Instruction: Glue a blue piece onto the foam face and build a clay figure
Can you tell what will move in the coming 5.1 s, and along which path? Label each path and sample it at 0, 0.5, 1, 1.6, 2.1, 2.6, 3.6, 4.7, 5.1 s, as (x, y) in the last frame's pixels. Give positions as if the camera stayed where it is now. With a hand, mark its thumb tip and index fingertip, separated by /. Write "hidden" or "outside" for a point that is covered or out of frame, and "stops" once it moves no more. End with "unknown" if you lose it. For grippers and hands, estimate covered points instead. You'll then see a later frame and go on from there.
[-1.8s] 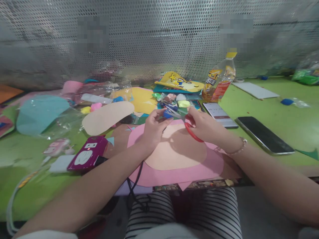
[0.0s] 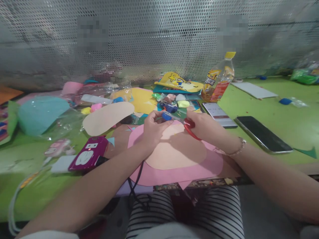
small blue cap-shaped piece: (166, 117) (170, 116) (166, 113) (167, 114) (169, 115) (172, 117) hidden (174, 119) (176, 121)
red-handled scissors: (186, 123) (193, 116) (187, 121) (187, 121) (191, 119) (194, 116) (199, 113) hidden hidden
left hand: (174, 121)/(166, 115) (173, 119)/(169, 112) (167, 114)/(163, 110) (169, 115)/(165, 112) (170, 115)/(165, 115) (172, 115)/(167, 118) unknown
right hand: (189, 125)/(189, 124) (191, 119)/(194, 116) (188, 124)/(186, 116) (190, 123)/(188, 117) (194, 120)/(193, 118) (198, 118)/(197, 117) (203, 112)/(201, 110) (181, 122)/(182, 126) (183, 123)/(187, 126)

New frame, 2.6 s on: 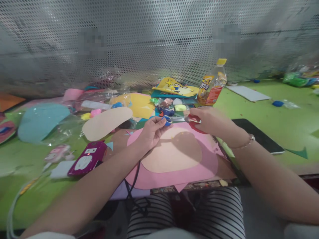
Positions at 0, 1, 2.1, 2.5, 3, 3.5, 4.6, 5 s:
small blue cap-shaped piece: (167, 121) hidden (170, 123) (172, 125) (174, 127) (172, 127) (174, 134) (173, 129)
red-handled scissors: (189, 120) (195, 117) hidden hidden hidden hidden (196, 124) (196, 124)
right hand: (193, 122)/(193, 120) (198, 116)/(196, 114) (177, 126)/(178, 130) (179, 126)/(183, 130) (184, 127)/(186, 129) (176, 126)/(180, 130) (196, 115)/(203, 123) (182, 124)/(182, 129)

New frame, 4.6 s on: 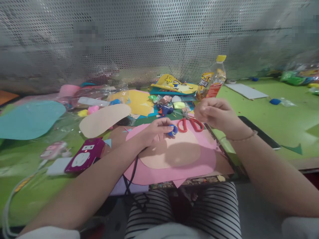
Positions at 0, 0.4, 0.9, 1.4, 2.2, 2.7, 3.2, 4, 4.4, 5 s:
small blue cap-shaped piece: (172, 130) (172, 126) (173, 129) (171, 129) (171, 131) (168, 131) (173, 131) (167, 122) (171, 126) (171, 128)
left hand: (175, 131)/(173, 128) (172, 121)/(172, 123) (176, 124)/(171, 127) (174, 124)/(172, 126) (175, 125)/(173, 128) (170, 127)/(170, 129) (172, 128)/(175, 125) (167, 115)/(167, 121) (171, 117)/(173, 128) (174, 119)/(172, 126)
right hand: (194, 111)/(201, 119) (180, 120)/(181, 126) (177, 126)/(176, 130) (177, 126)/(180, 132) (175, 129)/(173, 134) (174, 128)/(180, 135) (181, 121)/(181, 127) (177, 119)/(175, 121) (176, 125)/(181, 130) (174, 127)/(179, 132)

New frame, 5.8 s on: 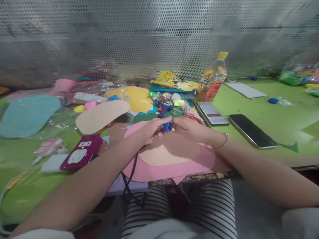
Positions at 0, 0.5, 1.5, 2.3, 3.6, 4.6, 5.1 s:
small blue cap-shaped piece: (167, 127) (169, 127) (172, 132) (168, 130) (168, 130) (169, 132) (164, 119)
left hand: (174, 118)/(169, 127) (174, 116)/(173, 125) (182, 127)/(175, 130) (174, 123)/(174, 127) (177, 127)/(170, 129) (174, 136)/(171, 132) (165, 114)/(164, 118)
right hand: (174, 126)/(176, 132) (172, 124)/(175, 129) (176, 130)/(183, 136) (176, 128)/(174, 131) (179, 124)/(189, 130) (167, 122)/(161, 114) (170, 122)/(161, 118)

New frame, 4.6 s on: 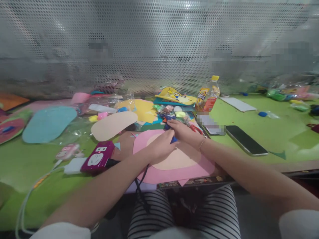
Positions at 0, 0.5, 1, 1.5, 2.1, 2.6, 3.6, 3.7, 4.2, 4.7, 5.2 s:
small blue cap-shaped piece: (173, 139) (169, 128) (170, 125) (172, 126) (169, 123) (168, 125) (172, 129) (172, 129) (174, 130) (174, 128) (173, 127)
left hand: (178, 143)/(175, 140) (170, 124)/(169, 127) (170, 124)/(167, 123) (177, 132)/(172, 124) (172, 128)/(168, 120) (171, 130)/(170, 122) (177, 135)/(173, 129) (177, 135)/(173, 129) (179, 136)/(175, 130) (179, 134)/(175, 130) (178, 133)/(174, 128)
right hand: (171, 131)/(166, 124) (173, 131)/(166, 127) (174, 125)/(177, 130) (176, 127)/(179, 132) (173, 125)/(174, 130) (177, 127)/(174, 127) (176, 130)/(177, 134) (176, 130)/(177, 134) (179, 131)/(181, 134) (180, 129)/(183, 133) (176, 125)/(179, 130)

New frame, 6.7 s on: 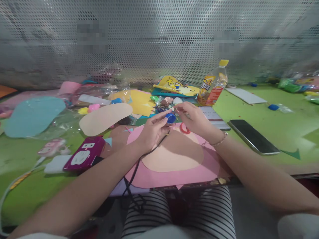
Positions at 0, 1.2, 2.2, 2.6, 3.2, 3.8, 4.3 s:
small blue cap-shaped piece: (170, 118) (170, 128) hidden hidden (154, 117) stops
dark blue glue gun: (167, 111) (167, 111) (167, 111) (171, 114) (132, 89) (119, 85) (108, 85)
pink and beige foam face: (172, 154) (172, 154) (172, 154) (172, 154) (172, 154) (171, 166) hidden
left hand: (171, 119)/(173, 111) (172, 116)/(169, 129) (162, 127)/(160, 119) (173, 121)/(166, 122) (135, 102)/(131, 102) (130, 102)/(128, 103) (124, 100)/(122, 105)
right hand: (179, 113)/(172, 111) (176, 123)/(180, 129) (179, 127)/(183, 126) (182, 126)/(184, 123) (188, 116)/(182, 112) (193, 191)/(173, 174) unknown

